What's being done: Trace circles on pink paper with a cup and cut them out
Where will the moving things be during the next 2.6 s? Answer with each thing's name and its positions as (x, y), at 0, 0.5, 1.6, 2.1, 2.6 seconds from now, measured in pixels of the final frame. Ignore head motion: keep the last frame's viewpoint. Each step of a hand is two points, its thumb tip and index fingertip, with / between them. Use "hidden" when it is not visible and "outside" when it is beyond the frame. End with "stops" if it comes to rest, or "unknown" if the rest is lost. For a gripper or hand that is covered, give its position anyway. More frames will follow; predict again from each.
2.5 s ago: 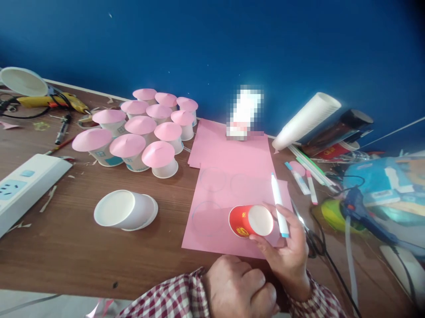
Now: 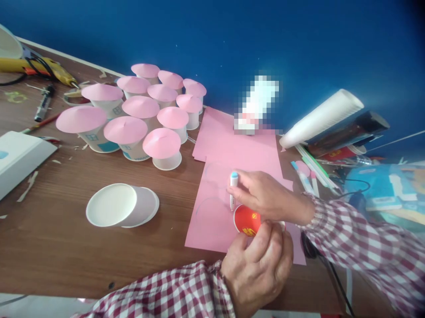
red paper cup: (254, 222) (254, 222) (259, 220) (260, 220) (272, 223)
white marker with blue end: (233, 191) (231, 192) (245, 185) (265, 189) (293, 205)
left hand: (281, 258)/(287, 234) (281, 259)/(288, 235) (280, 256)/(288, 233) (277, 255)/(289, 234) (280, 258)/(304, 232)
right hand: (230, 185)/(240, 193) (229, 188)/(238, 195) (243, 179)/(248, 187) (270, 183)/(266, 190) (295, 206)/(288, 210)

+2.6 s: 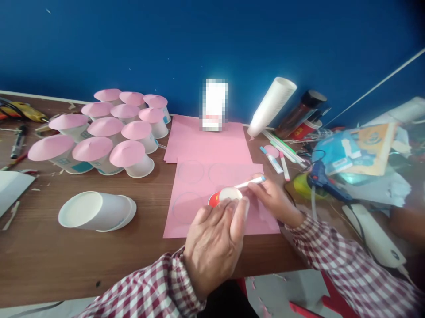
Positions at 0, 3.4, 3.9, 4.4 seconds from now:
red paper cup: (224, 199) hidden hidden (223, 208)
white marker with blue end: (250, 183) hidden hidden (211, 229)

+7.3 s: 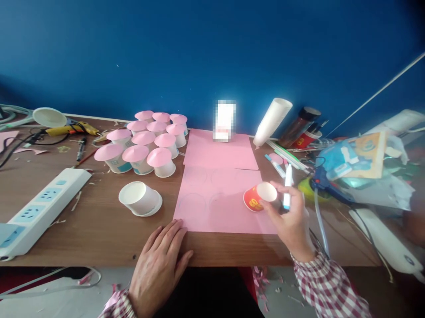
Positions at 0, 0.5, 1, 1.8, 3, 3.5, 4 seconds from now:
white marker with blue end: (288, 187) (281, 190) (283, 191) (279, 192) hidden (282, 193) hidden
left hand: (187, 249)/(187, 228) (188, 247)/(187, 227) (189, 245)/(186, 225) (196, 248)/(200, 228) unknown
right hand: (263, 200)/(278, 189) (259, 205)/(273, 193) (260, 206)/(273, 191) (256, 209)/(272, 195) unknown

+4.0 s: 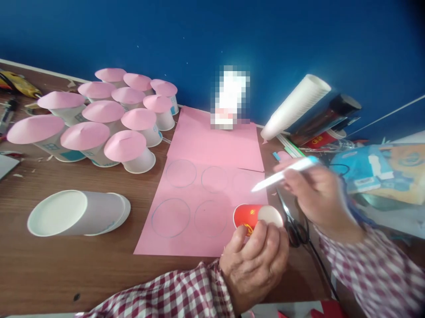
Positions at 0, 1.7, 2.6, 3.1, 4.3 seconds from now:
red paper cup: (257, 219) (250, 227) (256, 220) stops
white marker with blue end: hidden (221, 206) (225, 192) (243, 180) (250, 184)
left hand: (280, 257)/(286, 232) (274, 257)/(285, 234) (274, 253)/(283, 233) (272, 249)/(283, 230) (273, 249)/(283, 232)

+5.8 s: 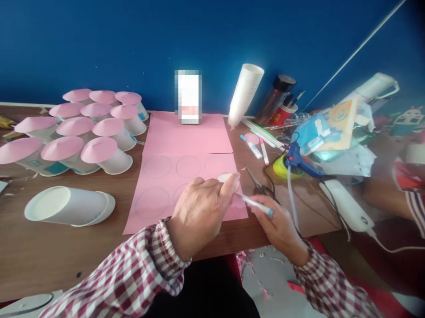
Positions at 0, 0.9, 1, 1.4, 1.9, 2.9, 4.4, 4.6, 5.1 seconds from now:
red paper cup: (226, 181) (232, 204) (234, 204) (236, 205) (236, 205) (238, 204) (238, 140) (239, 140) (241, 134)
white marker with blue end: (256, 204) (216, 244) (210, 241) (211, 232) (210, 229) (263, 221) (271, 128) (262, 123) (268, 116)
left hand: (218, 197)/(237, 176) (220, 186)/(236, 177) (220, 187)/(235, 179) (220, 187)/(232, 181) (221, 186)/(232, 179) (218, 188)/(235, 176) (185, 249)/(199, 231) stops
right hand: (255, 208)/(250, 201) (215, 248)/(208, 236) (207, 241)/(204, 228) (206, 233)/(207, 220) (207, 229)/(207, 218) (260, 225)/(257, 216) (249, 147)/(261, 129) (247, 144)/(251, 129) (260, 136)/(255, 125)

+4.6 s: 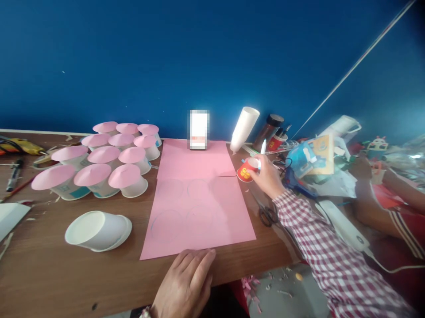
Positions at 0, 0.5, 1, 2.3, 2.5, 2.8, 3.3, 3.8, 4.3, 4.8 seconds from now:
white marker with blue end: (262, 153) (267, 149) (243, 150) (256, 176) (253, 212) (244, 195) (241, 203) (239, 203) (238, 208) (242, 217)
blue marker cap: (243, 161) (243, 161) hidden (227, 175) (224, 203) (218, 198) (219, 199) (219, 197) (223, 202) (230, 213)
left hand: (203, 271)/(216, 253) (203, 272)/(216, 252) (244, 264)/(258, 255) (221, 212)/(212, 191) (224, 207)/(219, 200) (218, 199)/(216, 197) (216, 196)/(216, 195) (215, 196)/(214, 193) (221, 200)/(220, 198) (229, 209)/(226, 208)
right hand: (251, 170)/(254, 157) (263, 164)/(257, 155) (242, 152)/(243, 147) (229, 169)/(228, 169) (227, 199)/(226, 200) (229, 204)/(233, 196) (243, 208)/(244, 214) (245, 208)/(237, 204) (242, 213)/(236, 205) (245, 219)/(247, 228)

